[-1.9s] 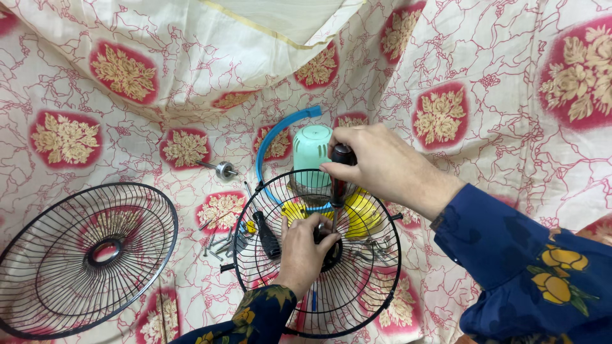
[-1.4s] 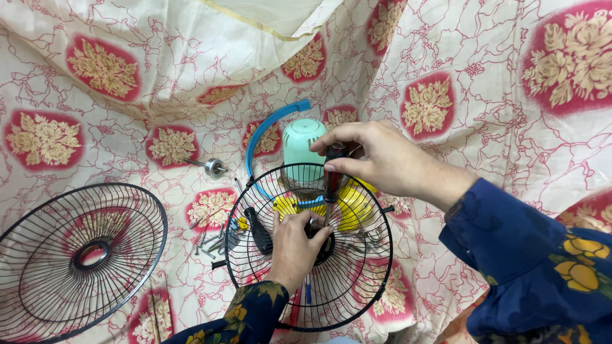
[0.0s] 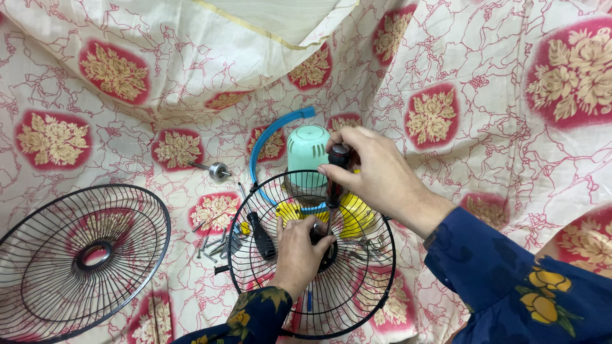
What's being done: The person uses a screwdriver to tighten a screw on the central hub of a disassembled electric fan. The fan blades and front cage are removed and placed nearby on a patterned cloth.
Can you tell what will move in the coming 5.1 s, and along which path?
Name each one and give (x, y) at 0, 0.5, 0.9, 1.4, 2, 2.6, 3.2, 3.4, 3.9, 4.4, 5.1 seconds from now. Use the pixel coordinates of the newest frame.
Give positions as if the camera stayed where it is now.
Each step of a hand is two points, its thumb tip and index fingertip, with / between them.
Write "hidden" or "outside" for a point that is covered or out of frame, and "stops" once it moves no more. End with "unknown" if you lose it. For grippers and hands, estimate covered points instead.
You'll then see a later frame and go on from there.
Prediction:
right hand: (323, 171)/(335, 151) (342, 165)/(339, 150) (335, 168)/(337, 154) (326, 171)/(321, 157) (334, 166)/(323, 144) (321, 165)/(338, 149) (335, 169)/(330, 149) (325, 169)/(342, 154) (343, 160)/(341, 147) (332, 170)/(344, 153) (339, 166)/(324, 145)

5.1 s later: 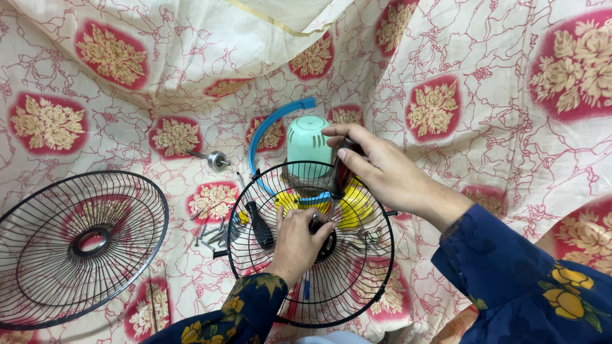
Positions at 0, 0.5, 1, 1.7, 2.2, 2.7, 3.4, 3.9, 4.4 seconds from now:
red and black screwdriver: (340, 181) (342, 183) (337, 183) (339, 181) (348, 178) (384, 175) (418, 228) (399, 219) (411, 222)
left hand: (334, 225)/(324, 225) (333, 227)/(325, 225) (332, 226)/(323, 225) (332, 228)/(323, 221) (319, 229)/(324, 210) (311, 222)/(311, 211) (247, 202)/(239, 187) (231, 231)/(232, 233) (244, 240)/(247, 238)
right hand: (341, 153)/(326, 132) (333, 154)/(342, 146) (331, 156)/(323, 139) (340, 152)/(329, 126) (348, 150)/(350, 129) (418, 192)/(415, 174) (391, 253)/(401, 253) (378, 255)/(375, 245) (388, 254)/(386, 249)

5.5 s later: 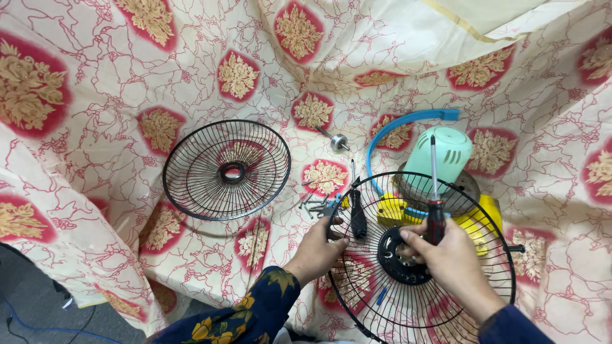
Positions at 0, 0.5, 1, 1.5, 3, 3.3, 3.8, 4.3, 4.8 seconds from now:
red and black screwdriver: (435, 203) (441, 211) (416, 188) (423, 197) (524, 265) (525, 260) (524, 261) (525, 273) (540, 268)
black fan cage with motor hub: (413, 258) (415, 257) (401, 245) (406, 246) (411, 239) (412, 239) (413, 239) (409, 237) (403, 236)
left hand: (344, 241)/(337, 222) (349, 248)/(350, 238) (360, 285)/(367, 275) (389, 299)/(382, 301) (332, 195)/(370, 214) (341, 214)/(367, 225) (344, 214)/(372, 226) (330, 194)/(334, 196) (413, 235)/(413, 213)
right hand: (404, 232)/(415, 231) (405, 226)/(414, 231) (389, 207)/(399, 212) (404, 222)/(409, 218) (485, 271)/(488, 277) (490, 260)/(482, 260) (490, 262)/(484, 261) (489, 281)/(498, 280) (468, 273)/(483, 259)

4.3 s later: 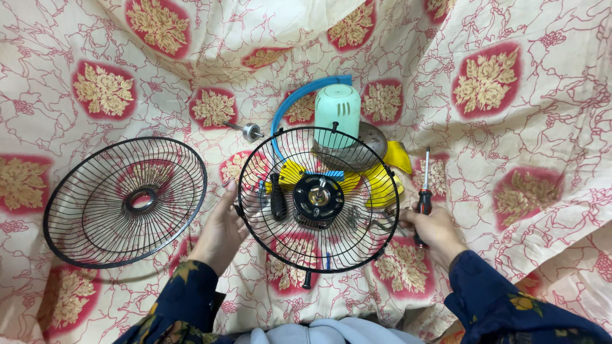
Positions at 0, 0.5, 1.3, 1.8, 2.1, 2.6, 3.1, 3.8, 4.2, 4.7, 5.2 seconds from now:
red and black screwdriver: (425, 195) (431, 186) (444, 169) (367, 173) (361, 159) (368, 169) (372, 172) (376, 166) (371, 173) (339, 172) (356, 138)
left hand: (232, 185)/(244, 186) (316, 195)/(311, 175) (325, 198)/(326, 185) (344, 224)/(347, 199) (309, 209)/(311, 191) (313, 207)/(315, 198) (314, 212)/(319, 205) (312, 216)/(315, 207) (312, 216)/(315, 207) (311, 215)/(311, 207) (308, 213)/(306, 205)
right hand: (402, 212)/(408, 209) (384, 212)/(391, 196) (415, 193)/(426, 187) (349, 212)/(362, 202) (336, 195)/(349, 191) (349, 198)/(356, 194) (352, 199)/(360, 198) (357, 196)/(365, 196) (351, 200)/(364, 201) (338, 202)/(338, 186) (350, 121)/(364, 98)

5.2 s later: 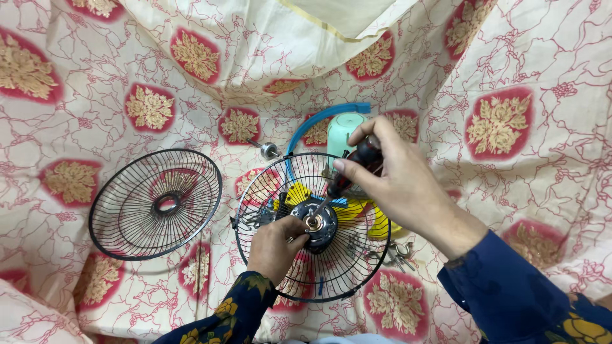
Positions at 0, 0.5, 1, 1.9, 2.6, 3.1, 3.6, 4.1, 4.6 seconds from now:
red and black screwdriver: (342, 180) (341, 181) (339, 179) (315, 188) (317, 194) (315, 185) (303, 185) (300, 190) (300, 195)
left hand: (305, 237)/(304, 228) (305, 239)/(303, 231) (304, 240)/(303, 233) (305, 238)/(304, 232) (305, 240)/(294, 237) (307, 236)/(300, 230) (305, 236)/(298, 232) (307, 241)/(296, 239) (306, 238)/(302, 233)
right hand: (336, 164)/(354, 142) (327, 184)/(341, 162) (328, 183)/(338, 163) (304, 204)/(298, 180) (301, 201)/(290, 189) (303, 189)/(285, 178) (296, 195)/(276, 173) (288, 201)/(279, 187) (289, 209)/(276, 187)

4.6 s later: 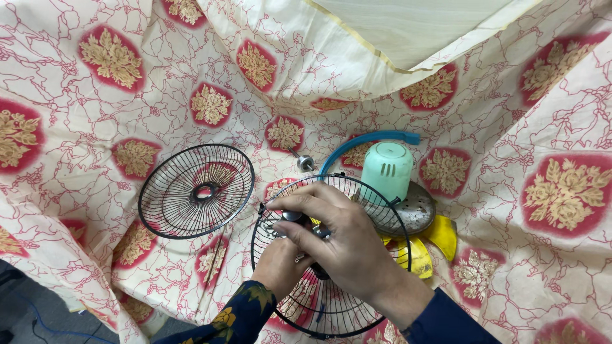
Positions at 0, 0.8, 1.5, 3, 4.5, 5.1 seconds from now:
red and black screwdriver: (295, 220) (341, 203) (340, 224) (358, 234) (347, 207) (349, 212)
black fan cage with motor hub: (330, 255) (330, 255) (330, 255) (330, 255) (336, 243) (337, 244)
left hand: (316, 258)/(314, 251) (316, 254)/(311, 248) (315, 253)/(317, 247) (317, 251)/(315, 241) (327, 237)/(322, 232) (324, 244)/(323, 234)
right hand: (279, 231)/(276, 206) (339, 188)/(354, 163) (367, 229)/(349, 232) (341, 246)/(342, 245) (334, 226)/(341, 221) (335, 230)/(343, 226)

